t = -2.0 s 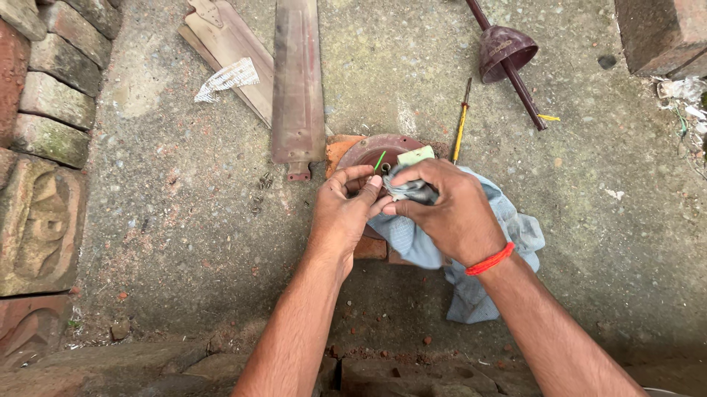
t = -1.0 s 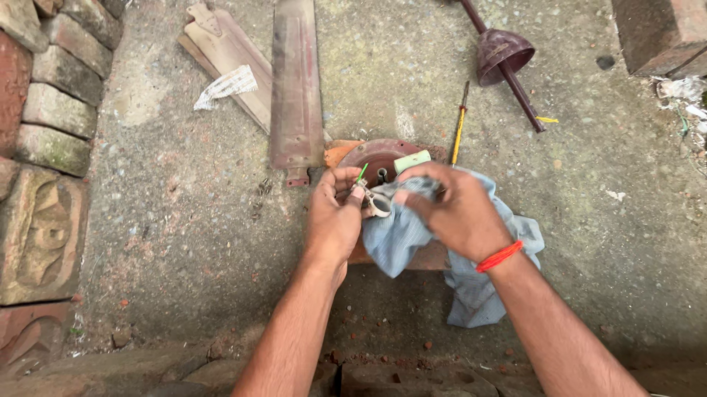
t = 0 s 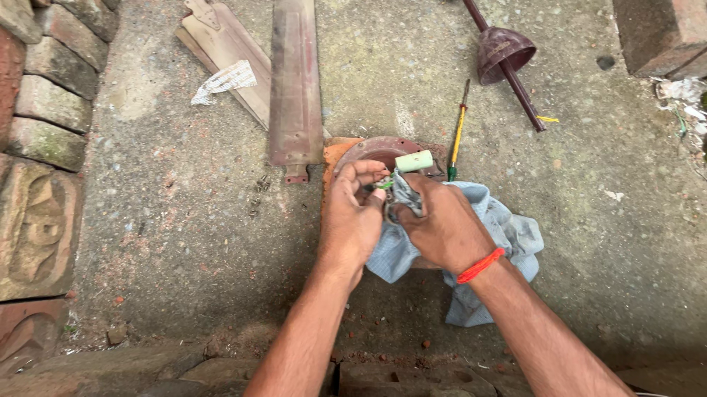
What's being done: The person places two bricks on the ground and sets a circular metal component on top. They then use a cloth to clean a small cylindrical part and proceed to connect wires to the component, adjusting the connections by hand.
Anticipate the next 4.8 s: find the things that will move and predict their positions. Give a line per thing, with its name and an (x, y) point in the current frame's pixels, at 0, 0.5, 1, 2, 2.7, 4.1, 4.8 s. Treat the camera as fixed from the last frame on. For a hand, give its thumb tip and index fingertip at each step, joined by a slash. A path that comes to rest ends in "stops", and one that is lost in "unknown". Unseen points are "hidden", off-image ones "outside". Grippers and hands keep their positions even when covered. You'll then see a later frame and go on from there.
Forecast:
light blue cloth: (486, 218) (424, 225) (422, 228) (420, 234) (422, 228) (422, 224) (425, 220)
white ring clamp connector with green wires: (388, 201) (375, 192) (373, 184) (381, 175) (383, 175) (390, 163) (369, 160)
left hand: (384, 191)/(383, 169) (365, 186)/(364, 167) (368, 182)/(362, 163) (366, 170)/(358, 165) (366, 169)/(361, 173) (387, 175)/(385, 177) (372, 180)/(370, 183)
right hand: (397, 211)/(397, 187) (421, 191)/(406, 181) (398, 199)/(395, 185) (395, 204)/(397, 200) (396, 199)/(397, 195) (402, 190)/(402, 178) (411, 177)/(418, 169)

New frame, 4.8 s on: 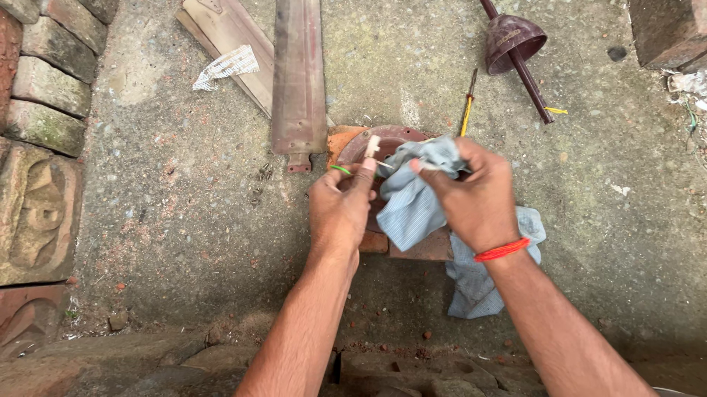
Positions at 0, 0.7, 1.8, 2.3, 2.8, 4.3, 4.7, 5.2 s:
light blue cloth: (429, 212) (432, 209) (463, 240) (448, 284) (441, 286) stops
pale green cylindrical capacitor: (419, 149) (419, 149) (419, 149) (419, 149) (419, 149) (423, 159) (437, 198) (430, 154)
white ring clamp connector with green wires: (371, 150) (376, 149) (369, 150) (373, 152) (374, 152) (388, 154) stops
right hand: (415, 168)/(421, 160) (419, 173)/(419, 156) (426, 317)/(406, 291) (463, 262)/(460, 213) (437, 228)/(454, 224) (412, 179)/(418, 138) (427, 218)/(424, 187) (429, 165)/(430, 145)

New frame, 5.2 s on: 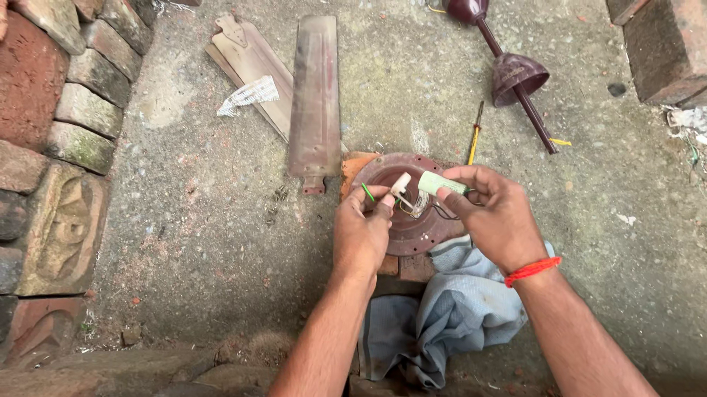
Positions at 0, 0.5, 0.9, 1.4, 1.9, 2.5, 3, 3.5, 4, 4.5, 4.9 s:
pale green cylindrical capacitor: (441, 185) (431, 175) (423, 190) (420, 195) (418, 197) (413, 189) (412, 191) (412, 197) (411, 201) (410, 206) (411, 209)
white ring clamp connector with green wires: (399, 186) (403, 198) (407, 211) (406, 215) (404, 213) (404, 207) stops
right hand: (440, 196)/(441, 178) (448, 181)/(452, 161) (438, 184)/(434, 167) (433, 188)/(424, 171) (429, 191)/(422, 174) (407, 249)/(421, 156) (406, 242)/(418, 161) (408, 242)/(414, 166) (409, 239)/(411, 172) (410, 238)/(411, 179) (410, 238)/(411, 182)

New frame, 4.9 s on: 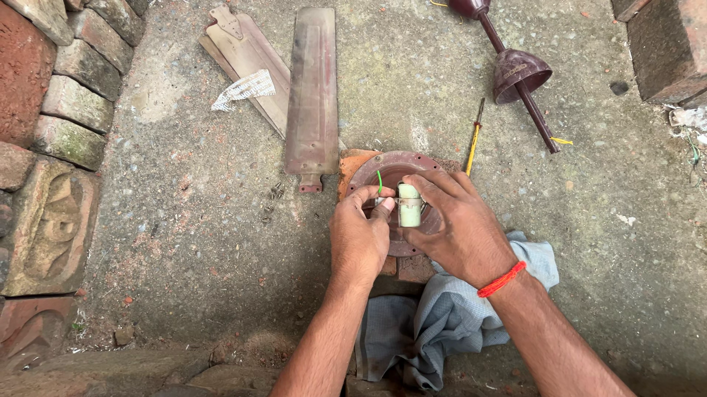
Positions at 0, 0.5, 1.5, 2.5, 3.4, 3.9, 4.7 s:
white ring clamp connector with green wires: (397, 202) (395, 202) (391, 193) stops
left hand: (390, 201)/(392, 197) (390, 202)/(391, 197) (394, 200)/(383, 202) (399, 213)/(364, 183) (396, 219)/(376, 188) (394, 218)/(381, 192) (403, 220)/(378, 185)
right hand: (408, 235)/(410, 177) (403, 239)/(407, 165) (408, 229)/(410, 168) (412, 226)/(416, 167) stops

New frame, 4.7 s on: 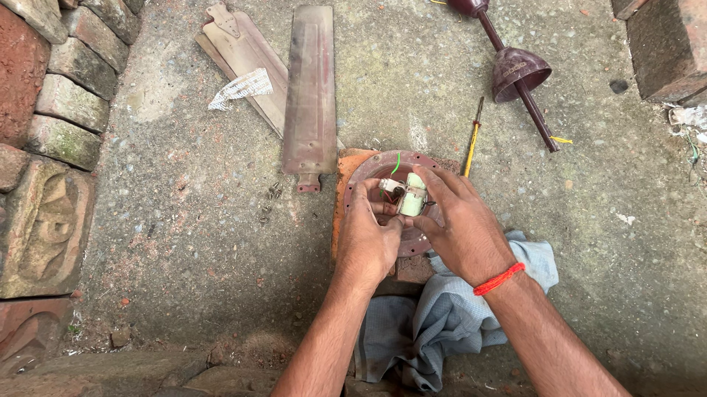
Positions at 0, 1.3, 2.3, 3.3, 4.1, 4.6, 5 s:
pale green cylindrical capacitor: (413, 195) (420, 195) (419, 197) (413, 197) (411, 201) (411, 210) (411, 217)
white ring clamp connector with green wires: (392, 186) (398, 190) (395, 192) (388, 194) (388, 198) (394, 197) (396, 203)
left hand: (404, 219)/(378, 184) (401, 210)/(382, 185) (399, 201)/(384, 188) (387, 202)/(382, 184) (375, 193)/(379, 183) (388, 200)/(367, 179) (395, 207)/(398, 189)
right hand: (414, 224)/(420, 166) (417, 224)/(419, 163) (416, 229)/(418, 164) (421, 207)/(417, 175) (414, 218)/(413, 188) (406, 221)/(401, 207) (415, 212)/(412, 179)

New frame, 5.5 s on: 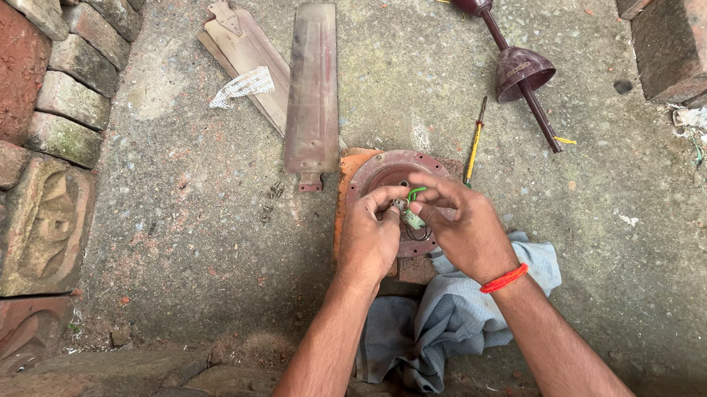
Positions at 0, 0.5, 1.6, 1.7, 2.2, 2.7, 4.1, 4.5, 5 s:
pale green cylindrical capacitor: (413, 218) (415, 214) (420, 211) (416, 211) (414, 207) stops
left hand: (398, 206)/(410, 192) (402, 210)/(405, 194) (397, 219)/(396, 195) (402, 216)/(396, 194) (404, 218)/(391, 194) stops
right hand: (417, 210)/(414, 181) (414, 204)/(407, 191) (421, 199)/(420, 186) (421, 201)/(420, 188) (422, 199)/(423, 190) (426, 201)/(427, 196) (429, 202)/(429, 197) (430, 202)/(429, 197) (425, 198)/(427, 189)

